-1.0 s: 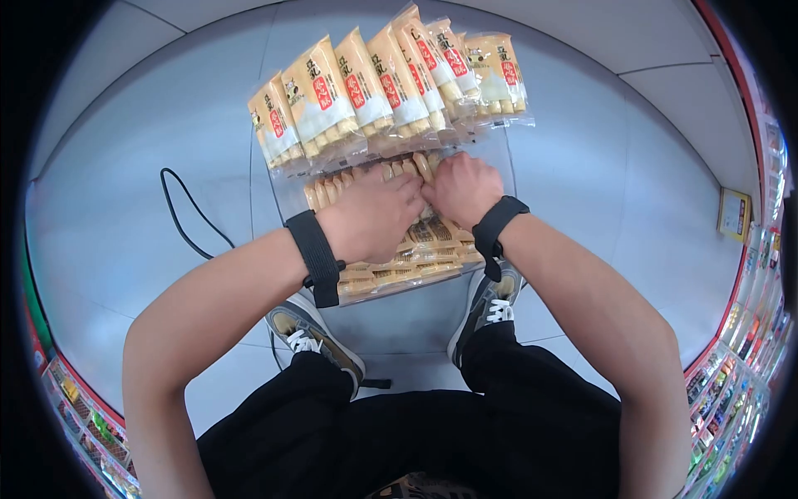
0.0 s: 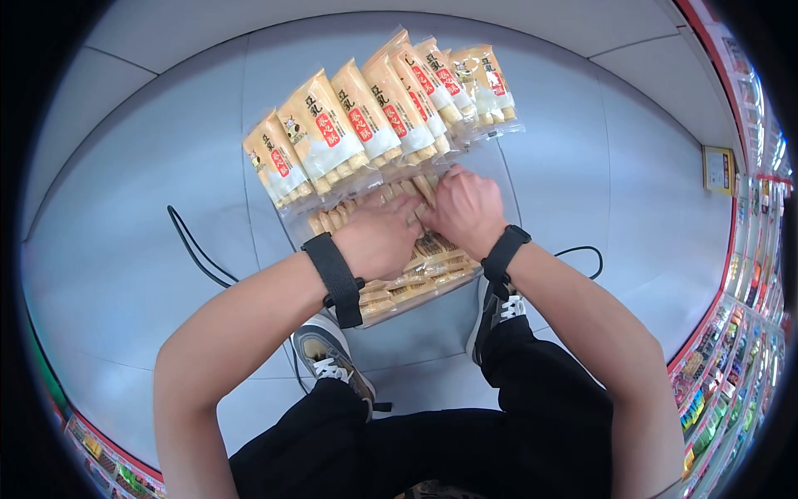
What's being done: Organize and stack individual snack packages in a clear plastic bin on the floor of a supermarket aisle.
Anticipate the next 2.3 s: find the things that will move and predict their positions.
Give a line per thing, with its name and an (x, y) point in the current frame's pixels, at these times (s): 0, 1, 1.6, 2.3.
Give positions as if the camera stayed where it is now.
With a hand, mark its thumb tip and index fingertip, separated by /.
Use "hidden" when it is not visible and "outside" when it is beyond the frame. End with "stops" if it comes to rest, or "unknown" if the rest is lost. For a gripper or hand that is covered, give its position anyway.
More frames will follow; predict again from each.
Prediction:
bunch of yellow snack packages: (431, 200) (472, 256) (446, 252) (457, 286)
single yellow snack package: hidden (506, 254) (504, 233) (503, 322)
left hand: (386, 255)/(413, 221) (482, 296)/(479, 240) (455, 272)/(449, 226) (464, 320)/(463, 266)
right hand: (429, 208)/(455, 198) (520, 277)/(490, 240) (508, 248)/(484, 254) (521, 322)/(507, 299)

